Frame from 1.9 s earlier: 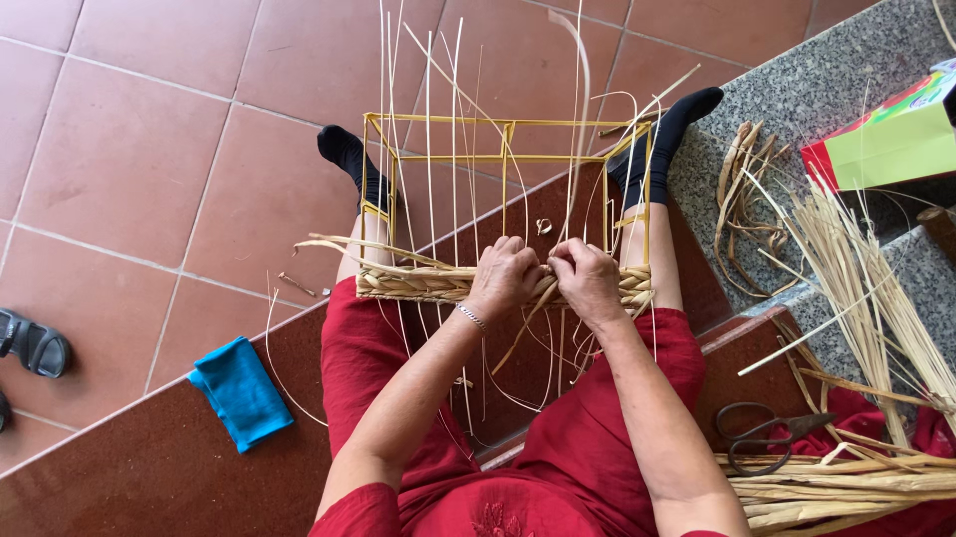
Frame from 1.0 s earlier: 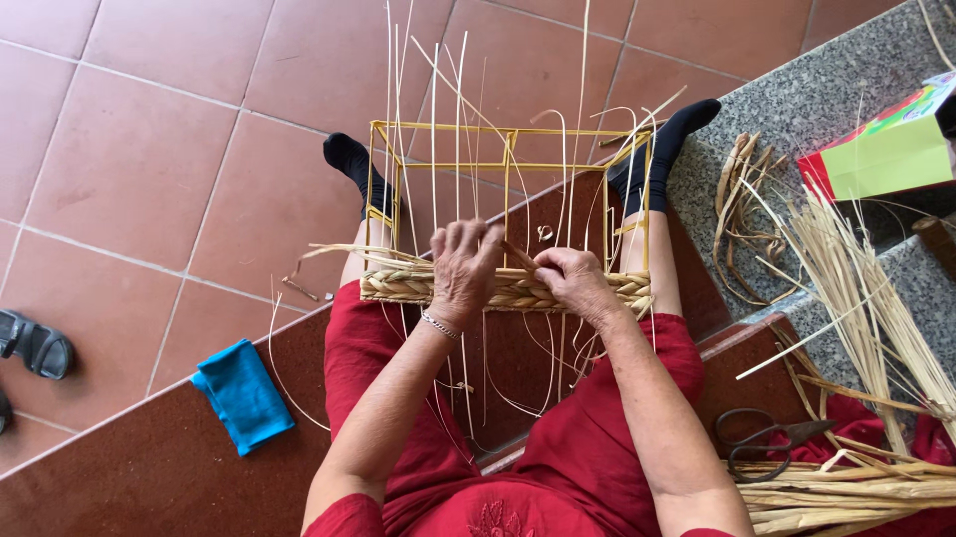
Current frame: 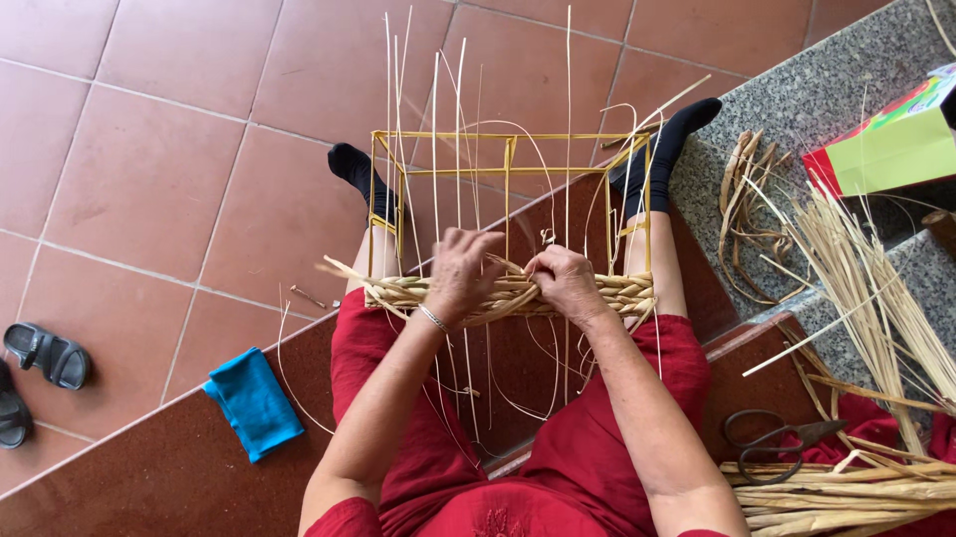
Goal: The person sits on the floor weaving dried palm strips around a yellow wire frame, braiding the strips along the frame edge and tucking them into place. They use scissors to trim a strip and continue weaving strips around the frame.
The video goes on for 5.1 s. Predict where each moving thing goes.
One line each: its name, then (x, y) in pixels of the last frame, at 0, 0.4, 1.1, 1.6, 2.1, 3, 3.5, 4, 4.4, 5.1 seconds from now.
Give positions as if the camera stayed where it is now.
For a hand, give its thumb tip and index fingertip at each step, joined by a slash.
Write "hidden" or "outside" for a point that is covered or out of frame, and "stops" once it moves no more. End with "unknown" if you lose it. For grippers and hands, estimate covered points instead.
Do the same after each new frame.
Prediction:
yellow wire basket frame with woven palm band: (508, 227) (508, 226) (503, 231) (486, 228) (508, 236) stops
long dried palm strip: hidden hidden hidden hidden hidden (762, 493) (643, 432) (600, 359) (578, 373) (577, 386)
bundle of thick dried palm strips: (848, 492) (848, 492) (848, 492) (848, 492) (887, 487) (826, 490) (823, 495) (818, 504) (811, 518) (811, 518)
tied bundle of thin pale reeds: (874, 310) (874, 310) (874, 310) (874, 310) (874, 310) (874, 310) (932, 397) (882, 368) stops
left hand: (504, 273)/(502, 251) (495, 281)/(494, 254) (469, 273)/(462, 275) (424, 269)/(425, 260) (443, 292)/(445, 286) (663, 512)/(695, 501) (454, 361)/(469, 369) (392, 301)/(398, 289) (390, 301)/(395, 299) (449, 369)/(458, 328)
right hand: (534, 269)/(529, 269) (527, 269)/(530, 268) (524, 262)/(527, 254) (749, 435)/(753, 432) (809, 481)/(810, 481) (924, 458)/outside outside unknown

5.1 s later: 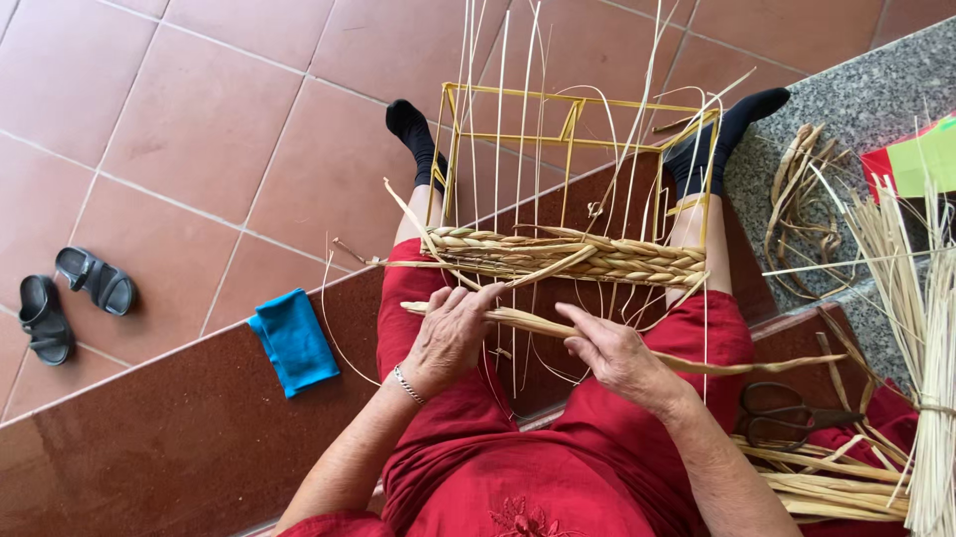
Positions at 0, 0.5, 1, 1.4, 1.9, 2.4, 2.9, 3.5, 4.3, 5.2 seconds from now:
long dried palm strip: (620, 349) (630, 347) (616, 374) (624, 378) (628, 375) (643, 373) (647, 373) (631, 297) (737, 209) (850, 243)
left hand: (493, 323)/(508, 282) (509, 352)/(505, 353) (495, 339)/(498, 327) (505, 348)/(502, 353) (524, 360)/(525, 365) (556, 376)/(562, 344) (553, 345)/(556, 337) (527, 348)/(533, 345) (680, 271)/(674, 293) (674, 346)/(669, 375)
right hand: (565, 344)/(556, 314) (584, 328)/(579, 319) (573, 356)/(564, 366) (567, 358)/(560, 341) (568, 358)/(564, 348) (568, 356)/(567, 347) (565, 351)/(565, 341) (628, 327)/(627, 323) (733, 218)/(705, 216) outside

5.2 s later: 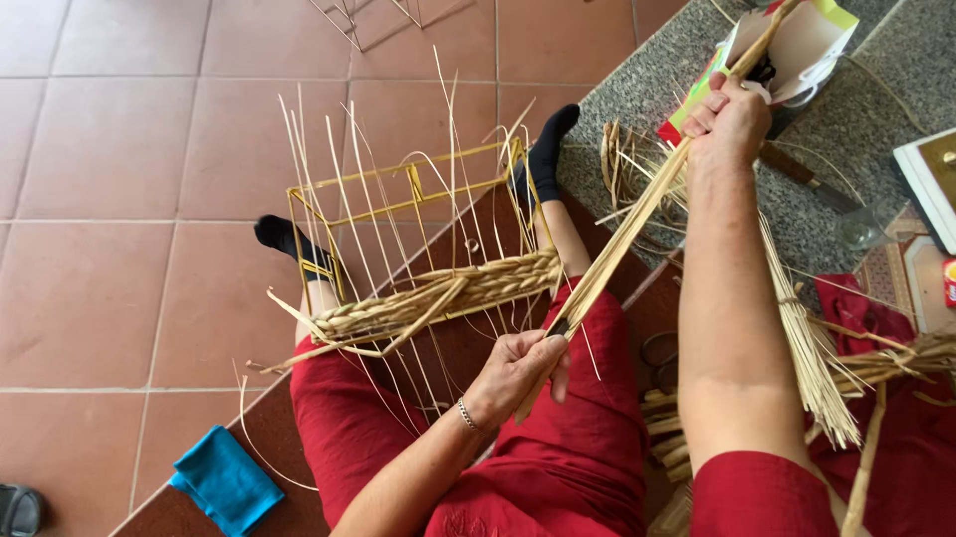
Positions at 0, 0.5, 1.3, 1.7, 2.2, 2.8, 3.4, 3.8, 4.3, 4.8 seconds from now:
long dried palm strip: (650, 201) (642, 217) (508, 240) (434, 264) hidden hidden hidden hidden hidden hidden
left hand: (559, 337)/(567, 364) (525, 361)/(535, 380) (387, 329)/(398, 300) (289, 326)/(297, 316) unknown
right hand: (729, 67)/(713, 69) (742, 87)/(722, 91) (626, 158)/(616, 171) (600, 183)/(597, 198) (546, 236)/(546, 238) (472, 283)/(475, 279) (477, 288)/(479, 283) (471, 278)/(470, 260) (465, 278)/(455, 270) (461, 284)/(461, 281)

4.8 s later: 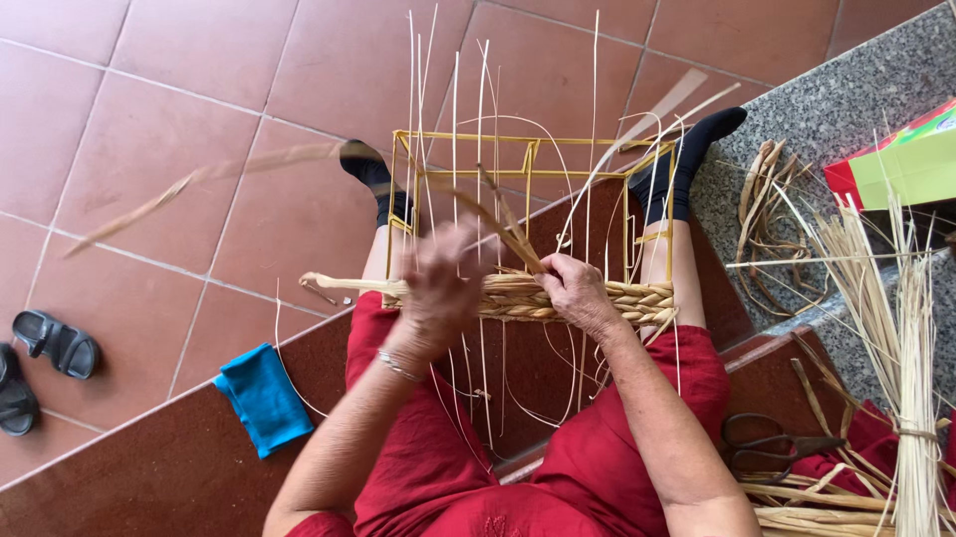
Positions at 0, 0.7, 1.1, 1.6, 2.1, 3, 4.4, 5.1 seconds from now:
left hand: (472, 258)/(487, 240) (528, 252)/(532, 224) (482, 257)/(492, 265) (430, 263)/(431, 268) (335, 271)/(314, 264) (493, 295)/(489, 284) (500, 281)/(500, 262) (448, 296)/(435, 303)
right hand: (538, 276)/(538, 271) (533, 268)/(529, 270) (536, 268)/(540, 252) (525, 266)/(534, 256) (524, 268)/(532, 250) (524, 278)/(517, 272) (511, 272)/(512, 273) (513, 261)/(519, 268)

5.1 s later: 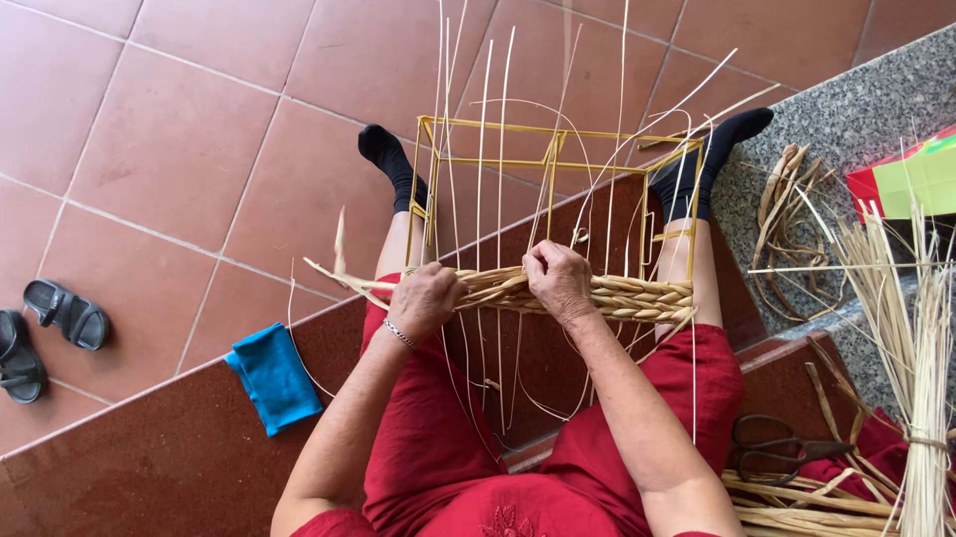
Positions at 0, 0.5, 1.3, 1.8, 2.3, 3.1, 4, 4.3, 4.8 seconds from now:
yellow wire basket frame with woven palm band: (550, 224) (552, 222) (554, 223) (551, 224) (553, 225) (551, 226) (551, 247) (552, 250) (559, 247)
left hand: (461, 285)/(448, 292) (468, 303)/(463, 284) (507, 246)/(503, 245) (476, 269)/(492, 268) (459, 274)/(457, 262) (436, 272)/(403, 279) (444, 314)/(419, 321) (447, 311)/(420, 319) (416, 322)/(408, 316)
right hand: (528, 253)/(533, 261) (527, 272)/(511, 263) (524, 263)/(525, 258) (513, 260)/(516, 256) (498, 267)/(505, 259) (685, 261)/(693, 257) (577, 291)/(577, 286) (568, 298)/(572, 303) (528, 298)/(525, 293)

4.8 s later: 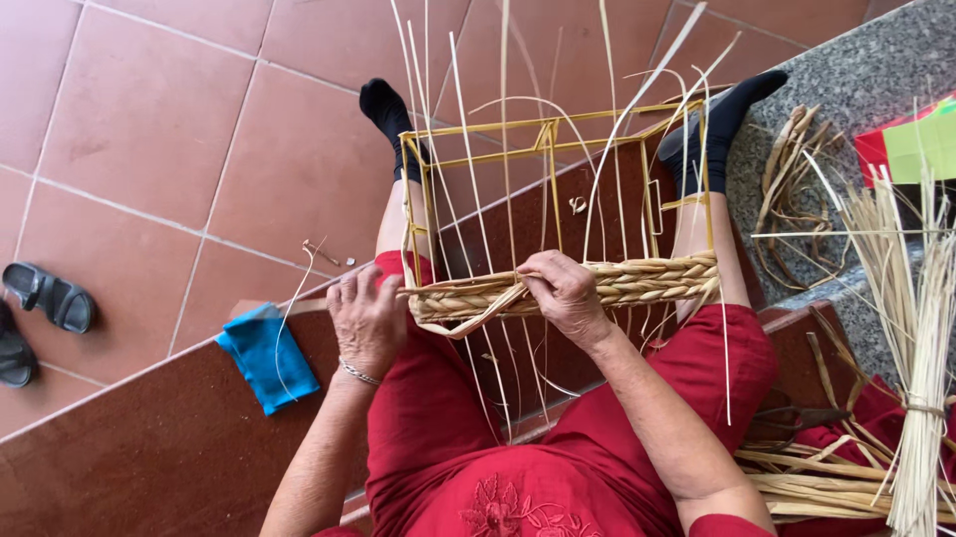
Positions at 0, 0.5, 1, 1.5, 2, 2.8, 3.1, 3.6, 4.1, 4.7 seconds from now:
left hand: (411, 299)/(403, 294) (413, 336)/(390, 340) (475, 276)/(480, 258) (454, 256)/(476, 266) (460, 297)/(449, 277) (411, 300)/(415, 295) (426, 277)/(436, 264) (468, 247)/(469, 250) (448, 288)/(444, 264) (420, 290)/(414, 292)
right hand: (526, 273)/(523, 268) (515, 282)/(504, 268) (518, 270)/(511, 269) (510, 263)/(506, 260) (499, 270)/(501, 271) (494, 278)/(484, 270) (489, 280)/(487, 274) (492, 270)/(487, 268) (485, 275)/(479, 273) (572, 253)/(566, 239)

